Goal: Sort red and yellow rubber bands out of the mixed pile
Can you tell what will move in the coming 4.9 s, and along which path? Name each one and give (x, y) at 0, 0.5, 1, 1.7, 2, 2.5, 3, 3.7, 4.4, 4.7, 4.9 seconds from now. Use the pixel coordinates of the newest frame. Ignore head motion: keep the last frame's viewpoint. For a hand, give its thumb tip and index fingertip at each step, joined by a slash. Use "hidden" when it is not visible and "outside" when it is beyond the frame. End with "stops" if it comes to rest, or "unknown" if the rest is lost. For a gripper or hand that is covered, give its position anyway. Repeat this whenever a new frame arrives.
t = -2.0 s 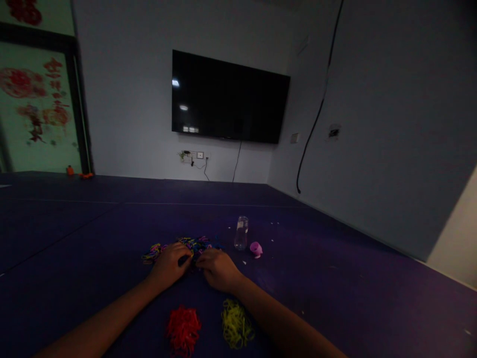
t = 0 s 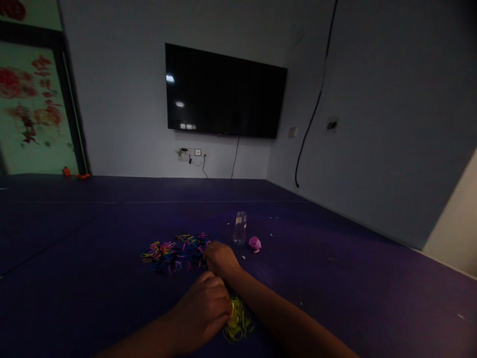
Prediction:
pile of mixed-color rubber bands: (177, 253) (177, 253) (186, 250) (189, 249) (189, 250) (191, 248) (192, 249) (190, 255) (190, 258) (183, 255) (185, 254)
left hand: (230, 315)/(231, 323) (230, 308)/(229, 313) (183, 243)/(188, 243) (181, 250)/(187, 245) (181, 248)/(187, 246) (189, 253)/(194, 253) (193, 254)/(195, 244) (196, 245)/(195, 242) (199, 243)/(205, 243) (175, 238)/(184, 237) (174, 244)/(180, 236)
right hand: (208, 258)/(205, 260) (207, 257)/(205, 260) (211, 255)/(202, 255) (207, 261)/(197, 256) (207, 260)/(197, 256) (207, 257)/(197, 254) (202, 254)/(200, 242) (201, 254)/(197, 247) stops

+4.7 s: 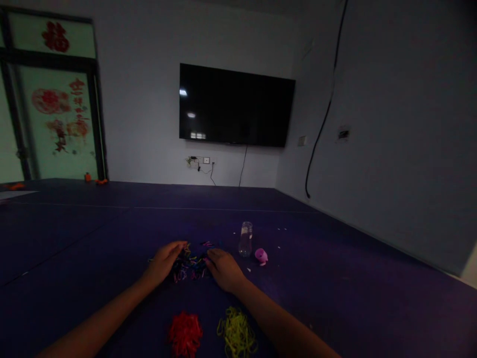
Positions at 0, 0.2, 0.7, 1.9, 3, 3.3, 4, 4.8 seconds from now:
left hand: (181, 245)/(190, 244) (180, 251)/(186, 243) (188, 254)/(193, 252) (184, 252)/(187, 253) (200, 268)/(201, 271) (198, 268)/(201, 270) stops
right hand: (206, 262)/(203, 259) (206, 261)/(203, 257) (206, 261)/(204, 258) (206, 262)/(202, 259) (201, 270)/(203, 270) (203, 269)/(203, 271) (205, 270)/(202, 271) (203, 274)/(200, 275)

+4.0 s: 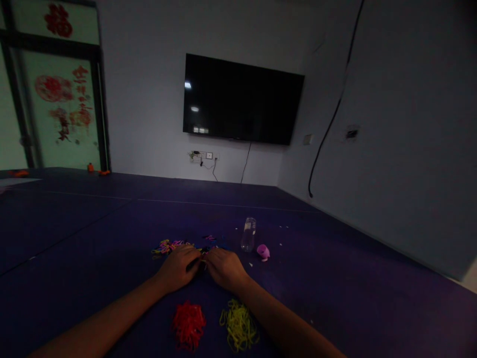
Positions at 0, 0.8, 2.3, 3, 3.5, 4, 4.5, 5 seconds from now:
small bunch of yellow rubber bands: (203, 260) (200, 260) (189, 250) (194, 258) (192, 257) (194, 259) (197, 261) (198, 262)
left hand: (200, 262)/(202, 265) (199, 259)/(203, 262) (193, 248)/(189, 253) (194, 259)/(194, 260) (192, 257)/(195, 262) (189, 256)/(194, 261) (200, 257)/(200, 264) (205, 260)/(203, 264)

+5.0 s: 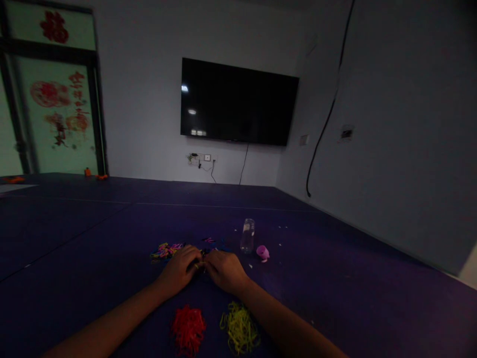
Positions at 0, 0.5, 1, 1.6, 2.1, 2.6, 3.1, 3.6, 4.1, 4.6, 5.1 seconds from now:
small bunch of yellow rubber bands: (198, 266) (197, 263) (194, 259) (193, 258) (193, 258) (185, 249) (191, 261) (192, 261) (194, 263) (196, 269) (195, 265)
left hand: (204, 263)/(202, 267) (198, 261)/(201, 264) (192, 258)/(196, 259) (193, 257)/(194, 259) (195, 256)/(192, 262) (188, 246)/(191, 244) (193, 259)/(203, 256) (192, 260)/(204, 256) (191, 263)/(208, 253) (199, 266)/(213, 260) (200, 262)/(201, 266)
right hand: (206, 264)/(205, 268) (204, 269)/(201, 267) (203, 271)/(198, 266) (204, 270)/(196, 261) (203, 271)/(196, 263) (209, 258)/(207, 261) (209, 258)/(208, 262) (210, 260)/(208, 262) (212, 257)/(206, 254) (212, 257)/(206, 256) (206, 263)/(205, 264)

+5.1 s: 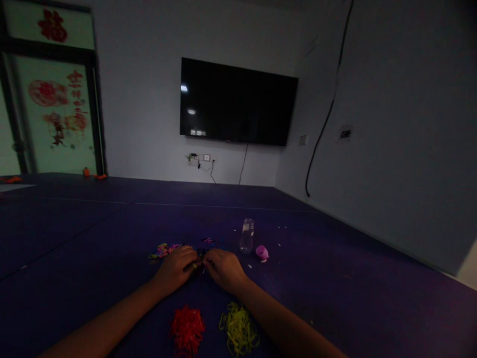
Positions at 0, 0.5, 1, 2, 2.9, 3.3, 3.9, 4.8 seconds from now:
small bunch of yellow rubber bands: (195, 266) (196, 266) (196, 266) (194, 261) (193, 260) (193, 261) (193, 259) (191, 256)
left hand: (199, 262)/(200, 266) (198, 264)/(201, 265) (197, 264)/(200, 265) (195, 259)/(196, 263) (193, 260)/(195, 262) (194, 259)/(193, 263) (194, 258)/(192, 263) (192, 253)/(189, 261)
right hand: (206, 263)/(204, 264) (202, 265)/(202, 264) (204, 265)/(203, 264) (202, 271)/(197, 266) (205, 270)/(193, 262) stops

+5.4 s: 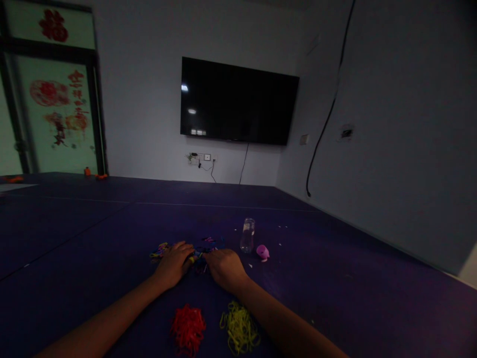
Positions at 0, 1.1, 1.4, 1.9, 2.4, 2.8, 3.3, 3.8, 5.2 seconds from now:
small bunch of yellow rubber bands: (192, 260) (198, 271) (198, 271) (197, 263) (197, 264) (197, 264) (197, 263) stops
left hand: (193, 257)/(197, 253) (202, 268)/(211, 256) (203, 269)/(210, 259) (199, 260)/(204, 257) (201, 262)/(202, 264) (201, 262)/(202, 264) (197, 262)/(202, 263) (197, 263)/(199, 264) (197, 260)/(195, 267)
right hand: (209, 263)/(203, 258) (211, 256)/(206, 250) (211, 258)/(206, 255) (208, 259)/(207, 260) (206, 262)/(207, 264) (206, 263)/(208, 265) (205, 266)/(206, 267) (203, 272)/(202, 271) (202, 273)/(195, 267)

